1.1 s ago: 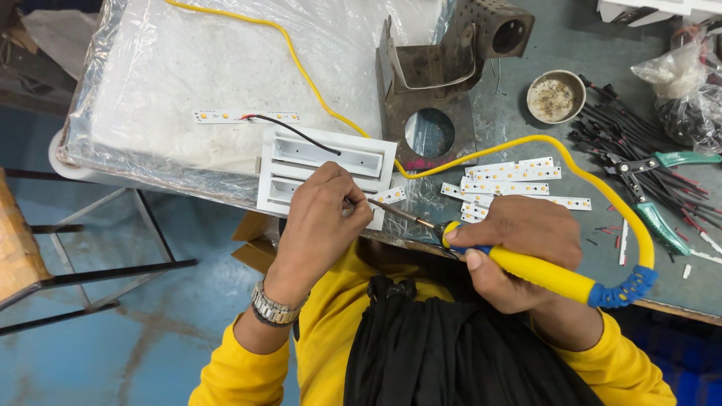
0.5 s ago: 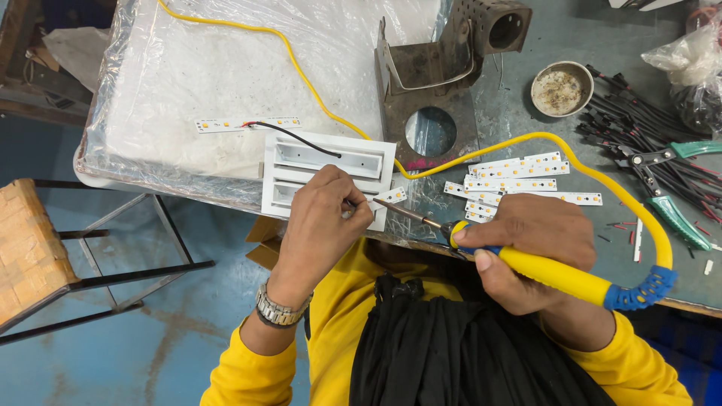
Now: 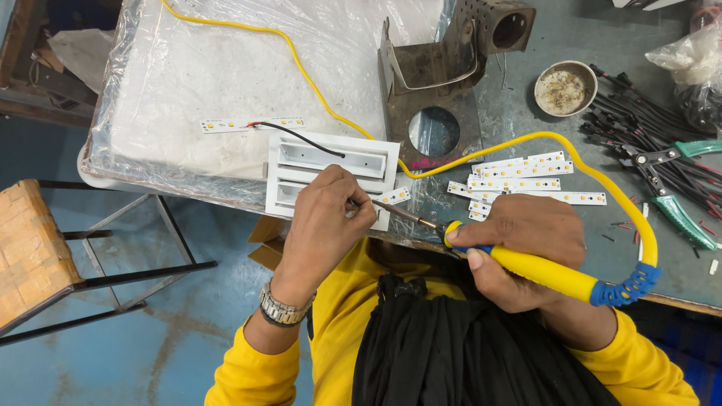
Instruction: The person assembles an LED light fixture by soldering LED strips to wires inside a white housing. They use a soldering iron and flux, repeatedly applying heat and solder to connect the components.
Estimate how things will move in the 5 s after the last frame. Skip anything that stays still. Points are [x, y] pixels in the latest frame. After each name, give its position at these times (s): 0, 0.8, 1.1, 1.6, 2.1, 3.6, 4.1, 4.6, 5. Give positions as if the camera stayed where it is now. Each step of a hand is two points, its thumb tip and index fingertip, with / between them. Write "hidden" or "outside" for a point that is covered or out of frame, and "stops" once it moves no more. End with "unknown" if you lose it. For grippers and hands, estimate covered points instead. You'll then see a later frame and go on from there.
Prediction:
yellow and blue soldering iron: [513, 259] [515, 261] [538, 256] [541, 255] [519, 255] [538, 255] [671, 166] [588, 82] [537, 99]
left hand: [368, 205]/[360, 204] [366, 206]/[359, 205] [365, 207]/[358, 206] [365, 207]/[359, 204] [366, 205]/[359, 204] [366, 205]/[359, 204] [367, 204]/[361, 203] [372, 204]/[366, 199] [361, 209]/[345, 179]
right hand: [472, 248]/[460, 232] [474, 248]/[461, 233] [493, 244]/[485, 228] [497, 244]/[490, 226] [476, 245]/[465, 230] [492, 239]/[482, 228] [660, 146]/[635, 139] [565, 72]/[583, 40] [483, 162]/[513, 92]

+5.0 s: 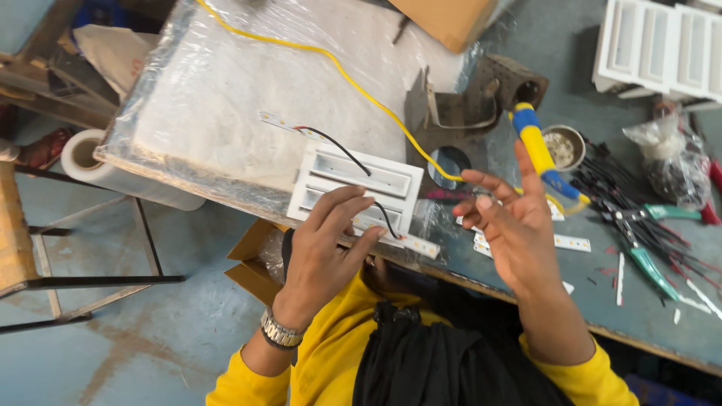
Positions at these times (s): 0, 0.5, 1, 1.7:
white light housing with wired LED strips: [355, 194] [354, 192] [390, 168] outside
left hand: [376, 230]/[366, 200] [308, 229]/[294, 217] [287, 256]/[272, 244] [455, 293]/[458, 266]
right hand: [490, 202]/[517, 146] [383, 174]/[380, 148] [446, 141]/[451, 133] outside

